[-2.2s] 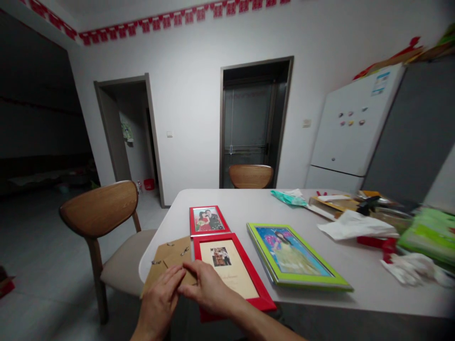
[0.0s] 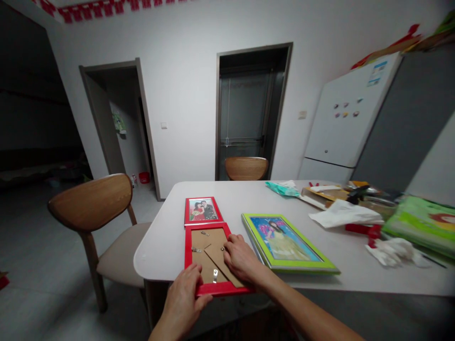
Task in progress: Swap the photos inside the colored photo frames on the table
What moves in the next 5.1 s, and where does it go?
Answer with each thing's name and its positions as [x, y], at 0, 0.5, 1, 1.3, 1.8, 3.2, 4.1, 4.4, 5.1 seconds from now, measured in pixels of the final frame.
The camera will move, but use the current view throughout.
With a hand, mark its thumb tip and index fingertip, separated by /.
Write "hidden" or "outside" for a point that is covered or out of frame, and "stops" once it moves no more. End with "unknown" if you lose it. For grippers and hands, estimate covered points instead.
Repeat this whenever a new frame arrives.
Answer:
red frame with purple wedding photo: [215, 257] [213, 258] [210, 260] [212, 262] [214, 262] [284, 236] stops
red frame for red-dress couple photo: [203, 210] [203, 210] [203, 210] [203, 210] [203, 210] [203, 210] [208, 233] [213, 248] [198, 247]
photo of couple with red dress: [203, 210] [203, 210] [203, 210] [203, 210] [203, 210] [203, 210] [208, 231] [213, 246] hidden
left hand: [206, 296]/[205, 276] [207, 300]/[204, 271] [207, 303]/[204, 270] [207, 305]/[204, 272] [209, 310]/[205, 276] [267, 266]/[261, 243] [210, 272]/[208, 247] [224, 289]/[227, 264] [185, 272]/[174, 254]
right hand: [226, 250]/[226, 252] [213, 252]/[208, 253] [198, 250]/[197, 253] [203, 242]/[202, 243] [208, 231]/[209, 233] [299, 228]/[293, 221] [217, 256]/[206, 249] [238, 253]/[230, 246] [213, 262]/[209, 254]

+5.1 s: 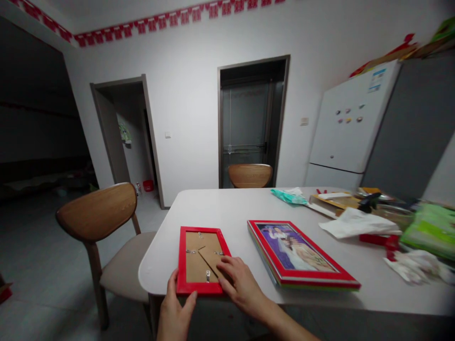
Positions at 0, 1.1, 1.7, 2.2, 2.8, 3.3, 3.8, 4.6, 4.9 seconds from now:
red frame for red-dress couple photo: [204, 259] [218, 266] [220, 268] [220, 268] [222, 271] [221, 270] [227, 272] stops
brown frame backing board: [204, 257] [216, 264] [217, 268] [215, 267] [216, 270] [215, 270] [194, 261] [190, 268] [171, 266]
photo of couple with red dress: hidden hidden hidden hidden hidden hidden [224, 262] [224, 262] [218, 269]
left hand: [192, 286]/[180, 266] [207, 309]/[208, 295] [209, 311]/[209, 291] [211, 314]/[211, 288] [213, 317]/[216, 301] [215, 316]/[215, 294] [188, 268]/[186, 256] [172, 271]/[172, 261] [153, 269]/[153, 261]
right hand: [221, 276]/[215, 267] [229, 260]/[224, 257] [231, 253]/[229, 256] [200, 257]/[203, 258] [216, 244]/[214, 243] [229, 279]/[224, 266] [218, 261]/[215, 250] [226, 299]/[223, 274] [222, 316]/[220, 288]

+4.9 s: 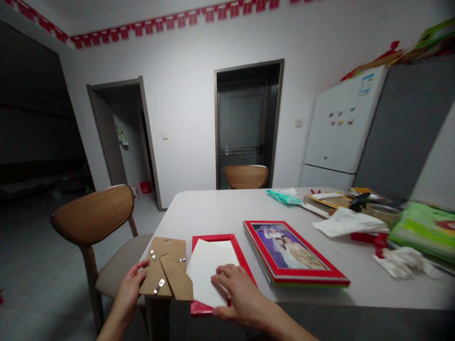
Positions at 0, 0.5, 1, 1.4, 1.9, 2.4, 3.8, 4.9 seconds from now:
red frame for red-dress couple photo: [221, 272] [221, 265] [222, 266] [222, 264] [217, 259] [224, 269] stops
brown frame backing board: [167, 267] [160, 270] [154, 271] stops
photo of couple with red dress: [214, 269] [212, 263] [220, 263] [221, 263] [211, 249] [191, 268] [186, 245] [222, 263]
left hand: [149, 271]/[150, 263] [165, 273]/[165, 261] [231, 317]/[224, 283] [222, 301]/[215, 275] [215, 272]/[219, 253] [176, 282]/[170, 266] [173, 262]/[176, 257] [210, 297]/[207, 273]
right hand: [218, 316]/[216, 288] [230, 284]/[228, 292] [242, 277]/[241, 277] [243, 262]/[239, 245] [232, 252]/[234, 232] [245, 269]/[239, 260] [210, 269]/[204, 273] [232, 247]/[224, 243]

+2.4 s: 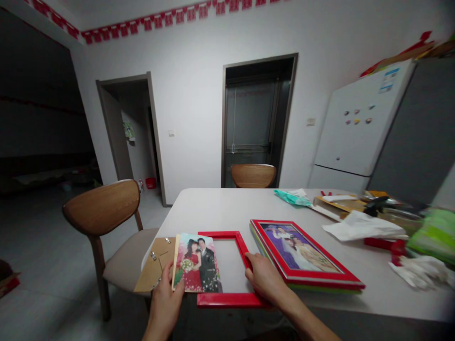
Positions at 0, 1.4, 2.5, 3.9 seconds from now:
photo of couple with red dress: [197, 263] [193, 240] [227, 260] [223, 264]
left hand: [182, 276]/[176, 260] [180, 257]/[182, 252] [215, 293]/[212, 270] [170, 294]/[169, 262]
right hand: [251, 268]/[245, 259] [216, 266]/[209, 269] [238, 245]/[229, 241] [228, 251]/[227, 241]

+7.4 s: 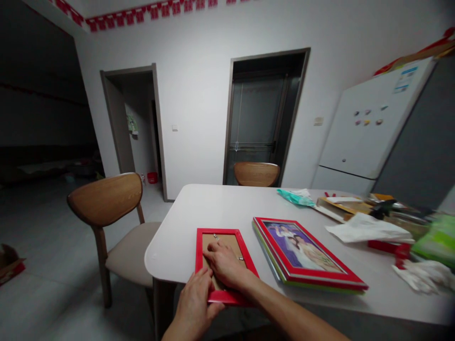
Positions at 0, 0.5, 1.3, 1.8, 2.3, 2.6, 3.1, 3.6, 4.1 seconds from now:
red frame for red-dress couple photo: [225, 263] [227, 269] [228, 270] [226, 272] [227, 242] [256, 231] [308, 245] [252, 228] [218, 213]
brown frame backing board: [224, 262] [226, 268] [226, 268] [224, 270] [226, 239] hidden hidden hidden hidden
photo of couple with red dress: hidden hidden hidden hidden hidden [258, 227] [308, 244] [253, 227] [218, 211]
green photo frame stack: [301, 262] [301, 262] [301, 262] [301, 262] [301, 262] [301, 262] [301, 262] [250, 247] [217, 229]
left hand: [218, 307]/[214, 273] [219, 315]/[217, 283] [218, 317]/[215, 279] [221, 323]/[218, 283] [229, 275]/[229, 258] [260, 239]/[237, 222] [308, 277]/[284, 244] [234, 255]/[224, 231] [201, 235]/[195, 220]
right hand: [209, 260]/[206, 261] [218, 237]/[217, 241] [215, 245]/[214, 250] [219, 234]/[220, 238] [249, 245]/[246, 239] [277, 240]/[272, 225] [328, 243]/[315, 235] [275, 238]/[266, 232] [237, 216]/[234, 212]

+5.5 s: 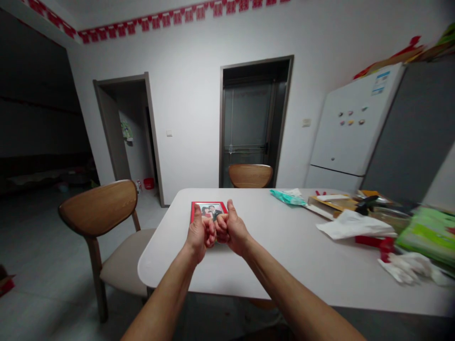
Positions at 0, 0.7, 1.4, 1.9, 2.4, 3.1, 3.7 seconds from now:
red frame for red-dress couple photo: [210, 211] [215, 240] [225, 279] [220, 267] [219, 268] [218, 269] [219, 272]
brown frame backing board: hidden hidden [225, 278] [220, 266] [218, 267] stops
photo of couple with red dress: [210, 211] [217, 238] hidden hidden hidden hidden hidden
left hand: [197, 204]/[212, 230] [207, 247]/[205, 241] [244, 310]/[251, 302] [213, 283]/[210, 261] [199, 278]/[194, 255] [196, 278]/[194, 256] [194, 281]/[194, 257]
right hand: [227, 201]/[223, 226] [224, 235]/[224, 223] [242, 260]/[232, 244] [238, 261]/[230, 250] [233, 258]/[231, 258] [203, 261]/[203, 260] [221, 287]/[211, 279]

